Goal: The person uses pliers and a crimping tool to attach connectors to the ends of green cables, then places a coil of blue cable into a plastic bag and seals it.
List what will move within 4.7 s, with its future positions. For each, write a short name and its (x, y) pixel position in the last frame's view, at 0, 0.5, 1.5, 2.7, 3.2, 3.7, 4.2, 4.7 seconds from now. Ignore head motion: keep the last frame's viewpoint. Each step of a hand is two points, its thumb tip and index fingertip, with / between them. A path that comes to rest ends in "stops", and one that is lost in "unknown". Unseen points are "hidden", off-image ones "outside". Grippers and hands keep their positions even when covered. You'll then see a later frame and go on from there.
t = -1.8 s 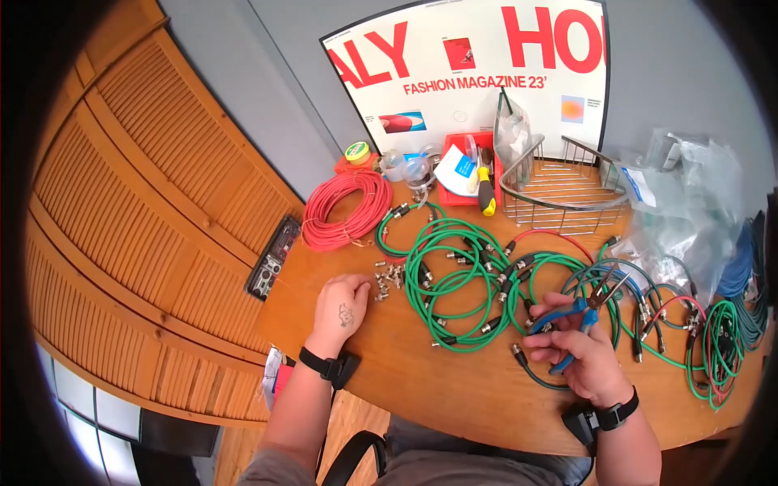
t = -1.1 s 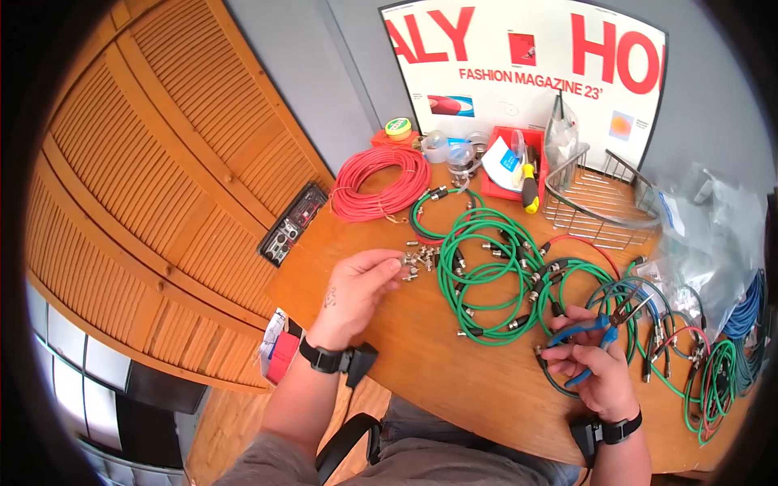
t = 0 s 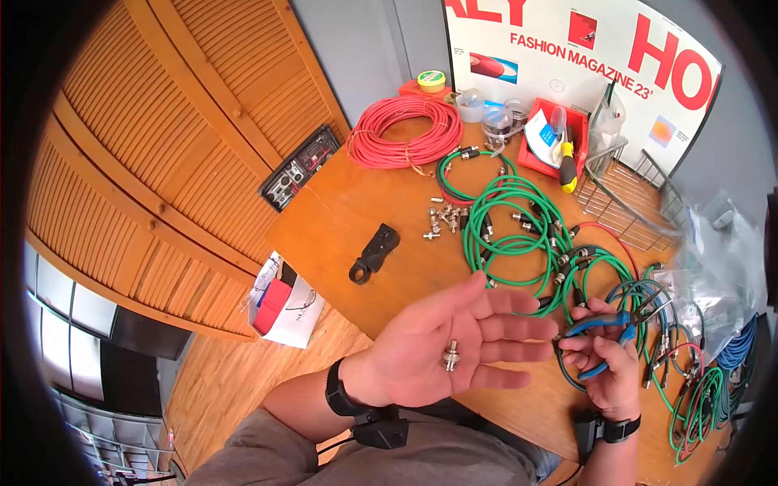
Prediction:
blue-handled needle-nose pliers: (622, 326) (622, 330) (616, 331) (611, 337) (582, 345) (574, 349) (598, 343) (597, 352)
small silver BNC connector: (451, 356) hidden hidden (583, 264) (595, 299) (597, 306) (606, 307) (609, 311)
left hand: (466, 268)/(527, 295) (471, 219)/(475, 210) (490, 112)/(487, 119) (580, 246)/(593, 253) (585, 289)/(595, 284) (586, 311)/(588, 293) (584, 296)/(593, 282) (606, 366)/(612, 367)
right hand: (600, 342)/(593, 302) (594, 346)/(591, 307) (589, 355)/(582, 311) (586, 357)/(579, 321) (558, 369)/(547, 353) (555, 368)/(550, 358) (579, 362)/(560, 360) (587, 392)/(556, 392)

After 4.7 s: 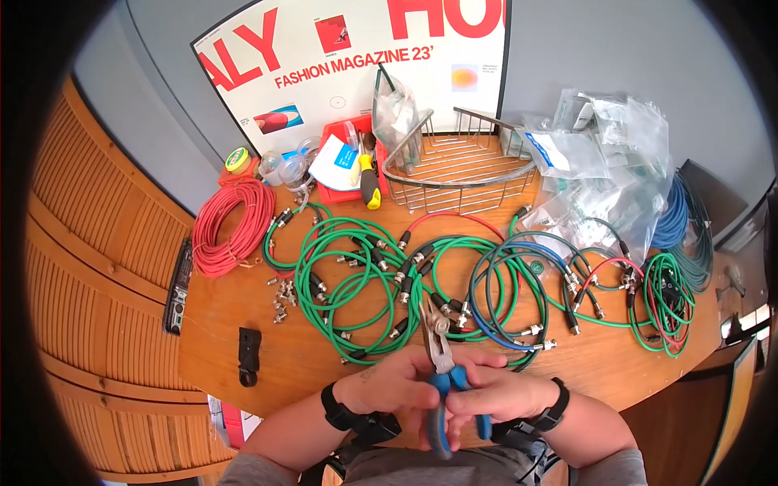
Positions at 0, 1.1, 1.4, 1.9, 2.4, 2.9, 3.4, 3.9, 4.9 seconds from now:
blue-handled needle-nose pliers: (446, 372) (450, 347) (450, 353) (447, 357) (446, 359) (448, 364) stops
small silver BNC connector: (439, 324) (487, 311) (484, 315) (486, 327) (488, 327) (487, 340) stops
left hand: (441, 398)/(488, 367) (463, 374)/(459, 354) (462, 383)/(459, 355) (459, 389)/(455, 356) (465, 396)/(450, 362) (460, 393)/(450, 363) (463, 395)/(447, 367) stops
right hand: (453, 417)/(423, 425) (486, 325)/(486, 305) (491, 318)/(488, 321) (485, 342)/(482, 318) (484, 345)/(478, 319) (483, 339)/(482, 330) (480, 345)/(482, 335) (487, 338)/(484, 330) (490, 337)/(478, 344)

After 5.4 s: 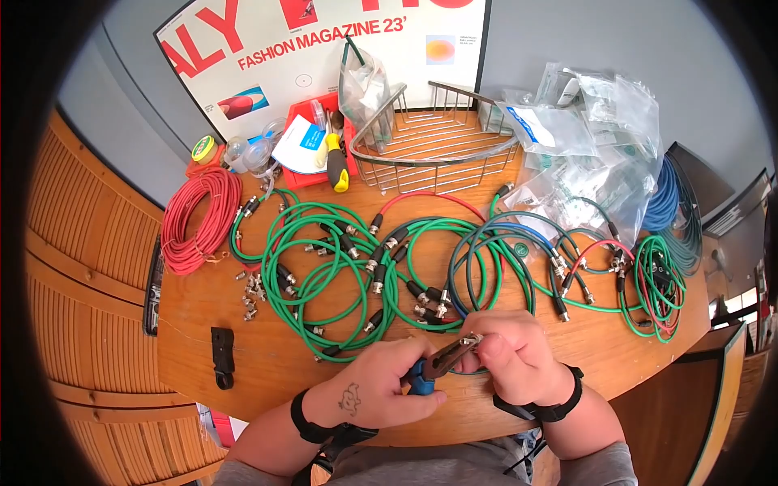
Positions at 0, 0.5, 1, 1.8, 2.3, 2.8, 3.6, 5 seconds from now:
right hand: (471, 352)/(466, 359) (468, 345)/(466, 335) (490, 329)/(461, 344) (479, 308)/(487, 369) (470, 343)/(464, 319) (471, 328)/(456, 331) (461, 345)/(465, 319) (464, 339)/(461, 325)

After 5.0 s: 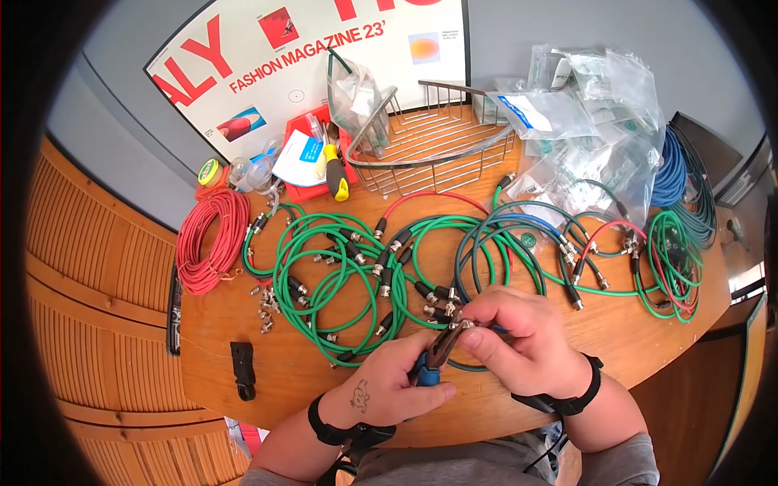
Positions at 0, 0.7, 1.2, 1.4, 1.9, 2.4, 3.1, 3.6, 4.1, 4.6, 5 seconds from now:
blue-handled needle-nose pliers: (432, 362) (431, 363) (430, 362) (428, 360) (425, 361) (424, 361) (424, 360) (425, 361) (428, 364) (429, 367) (416, 355)
small silver BNC connector: (464, 324) (471, 326) (467, 327) (465, 322) (461, 319) (459, 321) (459, 318) (462, 316) (467, 322) (458, 329) (442, 320)
right hand: (465, 337)/(461, 322) (464, 342)/(463, 322) (471, 332)/(461, 327) (466, 337)/(463, 311) (465, 334)/(465, 308) (476, 324)/(463, 315) (468, 333)/(464, 309) (468, 334)/(465, 305) (465, 335)/(465, 317) (462, 343)/(459, 353) (453, 350)/(456, 315)

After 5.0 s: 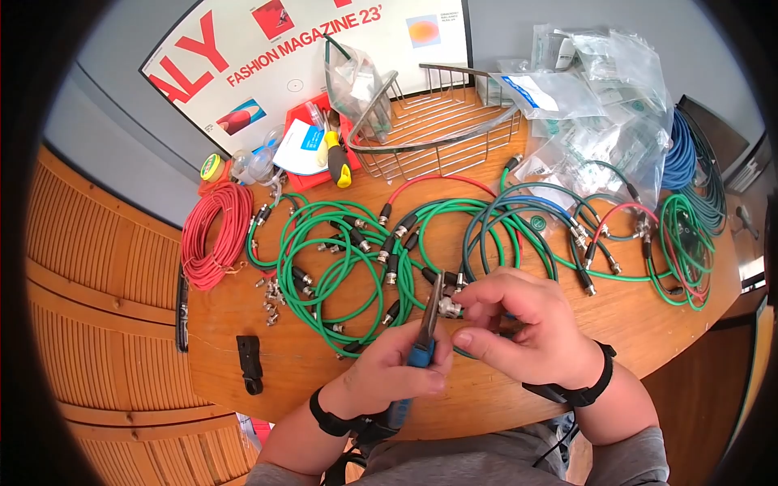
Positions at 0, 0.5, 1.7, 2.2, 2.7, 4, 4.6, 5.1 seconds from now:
blue-handled needle-nose pliers: (423, 345) (435, 345) (447, 346) (446, 349) (438, 350) (219, 311) (221, 333) (222, 337)
small silver BNC connector: (449, 307) (466, 308) hidden hidden (464, 325) (463, 322) (456, 330) (452, 326)
left hand: (444, 384)/(439, 362) (460, 380)/(453, 354) (456, 388)/(445, 347) (457, 393)/(452, 347) (458, 409)/(446, 349) (223, 324)/(213, 311) (225, 347)/(209, 330) (262, 377)/(255, 363)
right hand: (461, 340)/(463, 302) (467, 325)/(466, 297) (458, 326)/(460, 323) (460, 332)/(453, 326) (462, 336)/(459, 312) (463, 341)/(463, 321) (457, 344)/(454, 330) (455, 340)/(452, 326)

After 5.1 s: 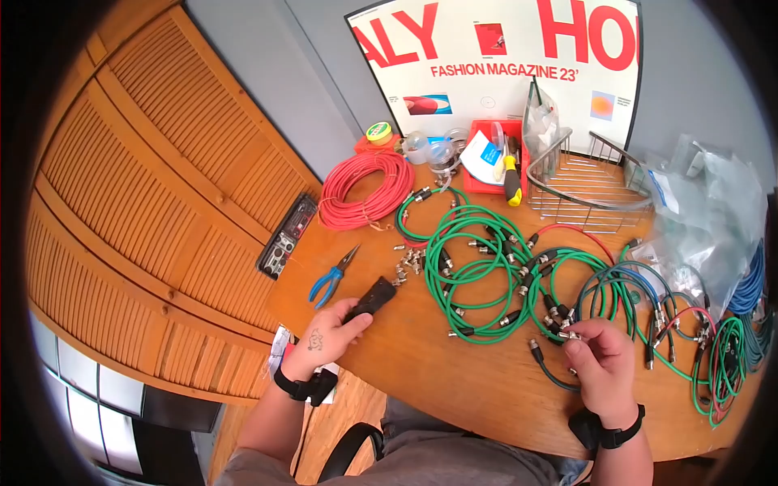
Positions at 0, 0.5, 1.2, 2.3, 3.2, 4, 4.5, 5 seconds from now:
small silver BNC connector: (569, 335) (603, 317) (604, 324) (588, 344) (588, 354) (587, 356) (592, 329) (591, 323)
black coaxial cable stripping tool: (370, 303) (562, 297) (559, 333) (553, 344) (551, 356) (550, 357) (559, 339) (556, 336)
left hand: (370, 322)/(364, 308) (548, 280)/(587, 309) (547, 342)/(569, 351) (550, 365)/(567, 325) (548, 368)/(570, 333) (548, 367)/(570, 332) (556, 375)/(565, 357) (558, 357)/(567, 354)
right hand: (566, 346)/(568, 336) (597, 329)/(602, 313) (594, 338)/(610, 317) (580, 353)/(589, 338) (583, 356)/(586, 356) (584, 351)/(585, 357) (601, 321)/(586, 341) (583, 334)/(596, 324)

